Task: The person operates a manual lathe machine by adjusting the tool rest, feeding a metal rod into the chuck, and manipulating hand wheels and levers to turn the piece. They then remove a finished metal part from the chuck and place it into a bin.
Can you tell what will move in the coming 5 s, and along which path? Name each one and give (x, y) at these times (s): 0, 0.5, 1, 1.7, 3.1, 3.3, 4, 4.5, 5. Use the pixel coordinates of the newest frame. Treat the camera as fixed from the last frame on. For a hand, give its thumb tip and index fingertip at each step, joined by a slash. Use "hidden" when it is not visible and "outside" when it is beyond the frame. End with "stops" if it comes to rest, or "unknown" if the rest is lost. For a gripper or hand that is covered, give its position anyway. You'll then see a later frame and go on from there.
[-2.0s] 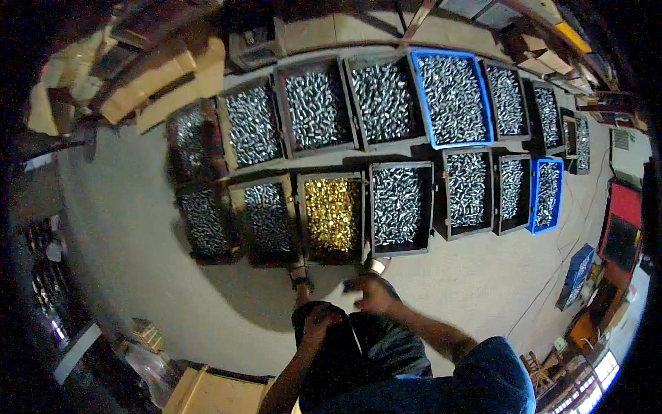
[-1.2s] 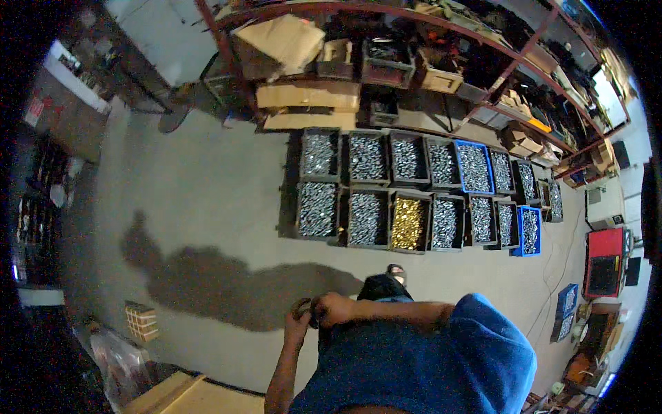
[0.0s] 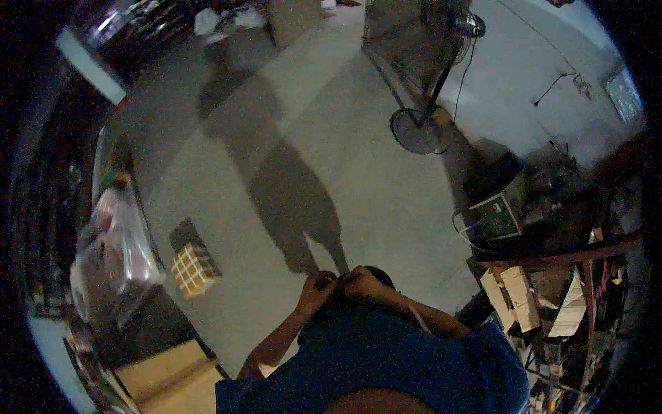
small steel nut: (341, 279) (291, 116) (286, 40) outside outside outside outside outside outside
left hand: (337, 283)/(336, 276) (282, 109)/(284, 110) (291, 32)/(293, 37) outside outside outside outside outside outside
right hand: (346, 290)/(343, 290) (300, 126)/(296, 126) (299, 41)/(298, 44) outside outside outside outside outside outside

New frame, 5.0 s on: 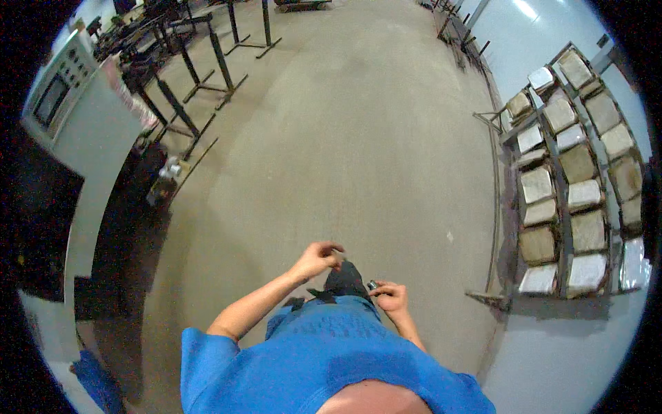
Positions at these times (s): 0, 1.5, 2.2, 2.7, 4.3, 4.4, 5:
small steel nut: (372, 285) outside outside outside outside outside outside
left hand: (333, 259)/(337, 251) outside outside outside outside stops
right hand: (375, 297)/(369, 290) outside outside outside outside outside outside

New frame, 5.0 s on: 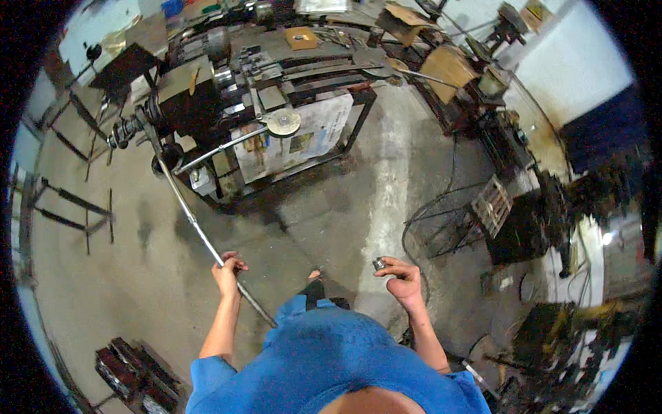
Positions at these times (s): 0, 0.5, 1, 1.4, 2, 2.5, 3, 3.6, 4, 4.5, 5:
small steel nut: (379, 264) (301, 114) (229, 83) (232, 81) (237, 78) (240, 76) (236, 71) (232, 76) stops
long steel chuck lever: (202, 236) (190, 230) (171, 230) (169, 213) (171, 205) (146, 250) (131, 221) (139, 231) stops
wooden-handled brush: (193, 81) (193, 81) (193, 81) (193, 81) (193, 81) (193, 81) (193, 81) (209, 83) (239, 83) (189, 86) (190, 91)
left hand: (232, 260)/(234, 255) (227, 272)/(226, 267) (222, 290)/(220, 292) (199, 253)/(195, 254) (198, 245)/(196, 249) (147, 279)/(142, 276) (135, 221)/(123, 215) (215, 91)/(209, 88) (240, 91)/(236, 92) (194, 90)/(188, 88) (194, 204)/(186, 207)
right hand: (393, 285)/(378, 272) (317, 124)/(305, 121) (240, 84)/(238, 81) (235, 86)/(237, 83) (232, 78)/(236, 78) (242, 75)/(248, 76) (238, 69)/(238, 67) (337, 99)/(333, 98) (339, 99)/(335, 99) (335, 102)/(331, 101) (340, 105)/(338, 104)

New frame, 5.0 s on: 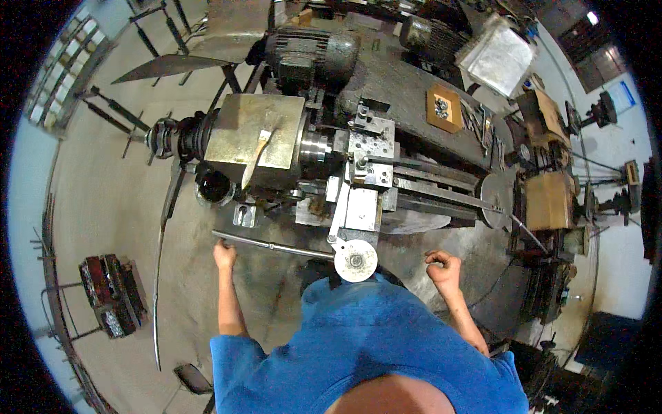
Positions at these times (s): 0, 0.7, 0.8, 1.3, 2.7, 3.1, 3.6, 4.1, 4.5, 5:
cross-slide lever with pale disc: (300, 252) (300, 252) (301, 252) (321, 250) (312, 255) stops
feed lever with dark disc: (512, 217) (512, 217) (512, 217) (500, 219) (496, 226) stops
left hand: (228, 240)/(220, 235) (231, 228)/(222, 220) (228, 238)/(220, 231) (232, 234)/(231, 237) (234, 227)/(236, 226) stops
right hand: (431, 265)/(430, 260) (481, 257)/(484, 248) (501, 245)/(506, 232) (511, 236)/(515, 232) (498, 287)/(498, 289) (497, 286)/(499, 288) (494, 287)/(497, 290) (492, 287)/(495, 291) stops

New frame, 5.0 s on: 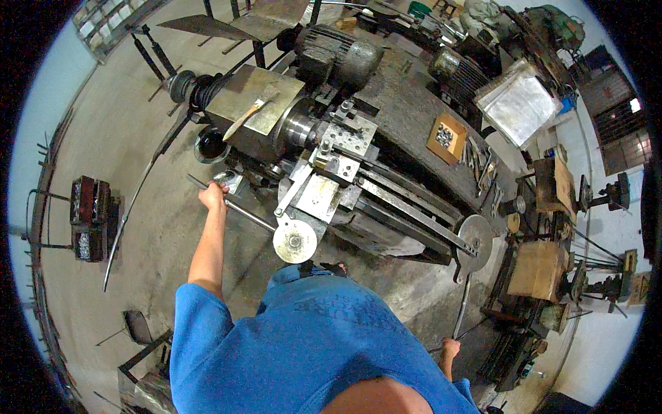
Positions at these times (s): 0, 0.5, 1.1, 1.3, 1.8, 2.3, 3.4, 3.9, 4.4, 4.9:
long steel chuck lever: (134, 199) (134, 199) (134, 199) (134, 199) (134, 199) (134, 199) (134, 199) (144, 210) (167, 206) (177, 167)
feed lever with dark disc: (469, 276) (472, 271) (492, 250) (490, 258) stops
steel tool carriage block: (344, 146) (337, 144) (324, 155) (348, 144) stops
left hand: (212, 182)/(214, 183) (211, 185)/(215, 186) (218, 197)/(221, 198) (219, 188)/(222, 195) (227, 181)/(221, 171) (237, 181)/(232, 183) (162, 192)/(161, 187) (136, 216)/(134, 222) (164, 231)/(160, 243) (181, 198)/(176, 189)
right hand: (445, 340)/(452, 343) (461, 311)/(465, 313) (507, 260)/(518, 255) (483, 288)/(492, 288) (424, 317)/(425, 317) (418, 276)/(418, 276) (322, 138)/(321, 129) (323, 122)/(315, 118) (305, 146)/(306, 142) (304, 148)/(305, 141)

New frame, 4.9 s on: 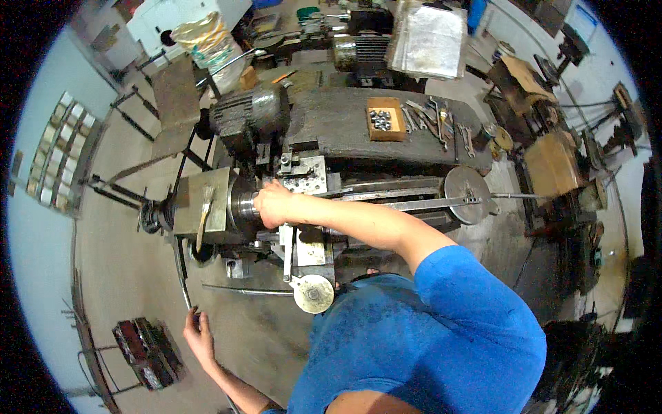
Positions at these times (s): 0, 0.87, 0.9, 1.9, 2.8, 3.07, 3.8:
small steel nut: hidden (369, 197) (372, 194) (378, 171) (383, 183) (382, 181) (395, 165)
long steel chuck lever: (186, 295) (194, 334) stops
thin dark metal rod: hidden hidden hidden (451, 160) (428, 182) (437, 191) (461, 187)
left hand: (206, 314)/(198, 309) (362, 188)/(372, 183) (365, 187)/(376, 182) (371, 158)/(386, 159) (391, 170)/(389, 171) (394, 176)/(394, 170) (406, 161)/(407, 158)
right hand: (272, 218)/(270, 211) (450, 146)/(450, 140) (450, 145)/(451, 140) (452, 168)/(440, 150) (443, 203)/(433, 194) (444, 201)/(435, 201) (467, 185)/(456, 182)

